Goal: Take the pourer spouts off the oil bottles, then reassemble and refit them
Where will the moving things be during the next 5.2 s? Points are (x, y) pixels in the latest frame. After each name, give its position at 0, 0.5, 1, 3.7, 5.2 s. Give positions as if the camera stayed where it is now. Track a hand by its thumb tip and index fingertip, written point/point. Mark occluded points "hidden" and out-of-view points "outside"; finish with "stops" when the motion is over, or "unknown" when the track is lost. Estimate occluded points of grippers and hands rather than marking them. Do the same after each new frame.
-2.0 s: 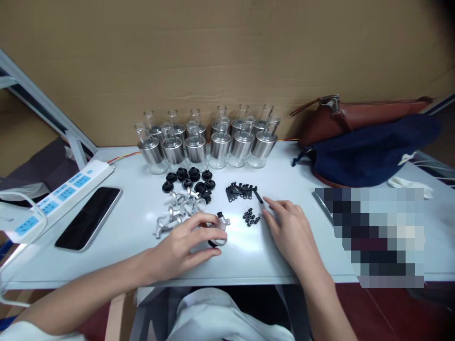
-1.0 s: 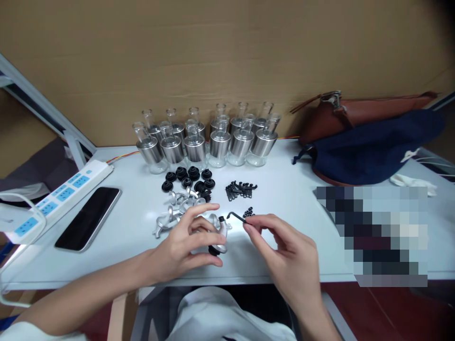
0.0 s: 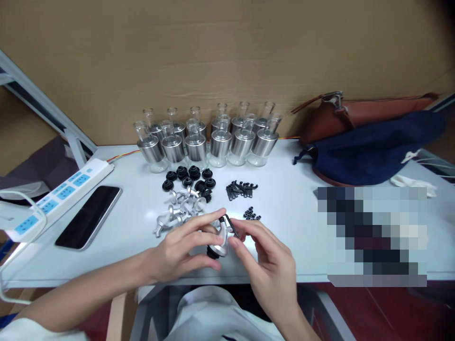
silver pourer spout with black stopper: (220, 241) (218, 240) (218, 239) (320, 218) (277, 200)
black plastic spout lever: (229, 224) (227, 223) (226, 225) (338, 222) (288, 181)
glass oil bottle with steel sleeve: (150, 150) (150, 150) (150, 150) (151, 151) (241, 266)
left hand: (219, 266)/(224, 245) (216, 268)/(222, 244) (217, 272)/(221, 242) (163, 155)/(138, 138) (254, 295)/(252, 242)
right hand: (234, 237)/(231, 224) (222, 252)/(229, 228) (225, 247)/(226, 238) (314, 214)/(318, 204) (258, 227)/(283, 186)

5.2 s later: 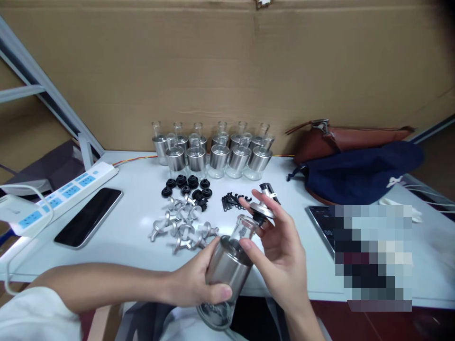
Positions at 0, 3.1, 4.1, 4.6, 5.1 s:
silver pourer spout with black stopper: (262, 210) (148, 134) stops
black plastic spout lever: (271, 194) (144, 122) stops
glass oil bottle with steel sleeve: (227, 272) (155, 159) stops
left hand: (236, 297)/(241, 251) (167, 170)/(147, 150) (166, 169)/(149, 150) (167, 168)/(148, 150) (153, 161)/(143, 148)

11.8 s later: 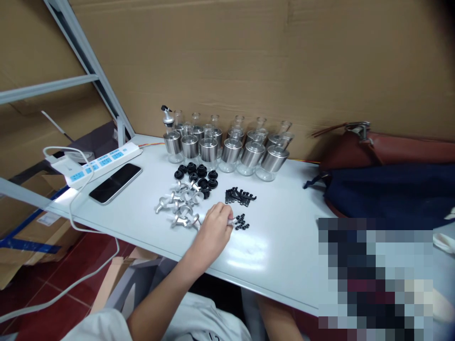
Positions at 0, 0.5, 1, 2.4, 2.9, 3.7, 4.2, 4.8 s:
silver pourer spout: (231, 222) (231, 222) (221, 225) (229, 242) (228, 237) (237, 238) (242, 235) (244, 236)
small black spout cap: hidden hidden hidden (242, 234) (239, 232) (250, 230) (259, 231) (260, 231)
left hand: (222, 225)/(232, 223) (224, 225)/(230, 224) (230, 223)/(225, 226) (240, 243)/(231, 221) (234, 239)/(223, 223) (240, 251)/(234, 229) (195, 196)/(198, 190) (203, 192)/(204, 189)

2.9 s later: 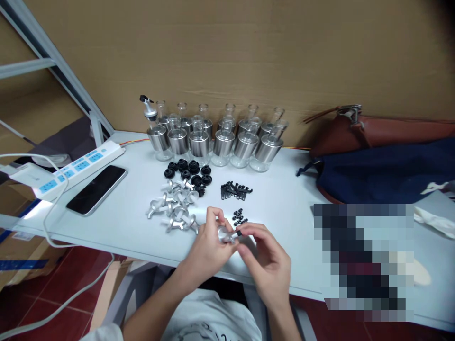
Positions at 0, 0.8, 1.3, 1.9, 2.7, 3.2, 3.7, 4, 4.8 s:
silver pourer spout: (227, 237) (237, 238) (242, 234) (244, 235) (259, 231) (245, 232) (236, 235) (233, 239) (227, 243)
small black spout cap: (239, 233) (249, 228) (259, 229) (260, 229) (277, 232) (264, 235) (251, 239) (250, 242) hidden
black ribbed rubber stopper: (200, 189) (200, 189) (200, 189) (198, 189) (226, 229) (229, 235) (225, 234) (225, 239) (226, 232)
left hand: (233, 239)/(221, 224) (241, 250)/(234, 229) (189, 196)/(191, 190) (197, 191)/(197, 188) (224, 234)/(220, 231) (228, 243)/(225, 229) (224, 240)/(225, 228) (224, 243)/(226, 234) (226, 245)/(220, 224)
right hand: (237, 242)/(241, 236) (243, 234)/(251, 229) (250, 234)/(260, 233) (252, 235)/(260, 232) (268, 232)/(277, 232) (253, 230)/(250, 234) (239, 237)/(237, 237) (236, 238)/(233, 241) (231, 241)/(229, 252)

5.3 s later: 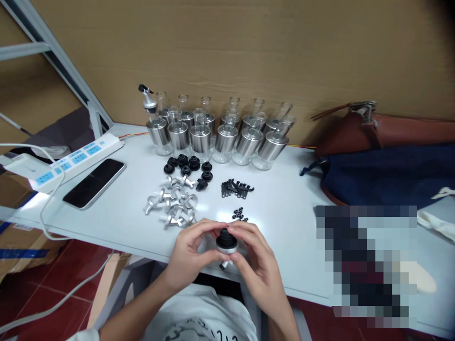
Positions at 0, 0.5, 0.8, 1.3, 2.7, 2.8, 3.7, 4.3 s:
silver pourer spout: (227, 251) (227, 256) (226, 254) (218, 232) (206, 227) (206, 227) (201, 233) (203, 235)
small black spout cap: hidden hidden hidden (231, 243) (208, 212) (207, 213) (212, 225) (213, 227)
black ribbed rubber stopper: (226, 239) (226, 243) (226, 241) (209, 225) (202, 238) (203, 238) (192, 233) (194, 235)
black plastic spout lever: hidden hidden hidden hidden hidden hidden (227, 232) (220, 247)
left hand: (232, 255)/(227, 227) (232, 262)/(225, 238) (232, 258)/(224, 239) (222, 241)/(204, 230) (214, 233)/(205, 225) (213, 234)/(203, 224) (212, 229)/(212, 226) (214, 233)/(212, 227)
right hand: (232, 250)/(226, 232) (231, 251)/(226, 239) (233, 250)/(227, 239) (239, 229)/(238, 224) unknown

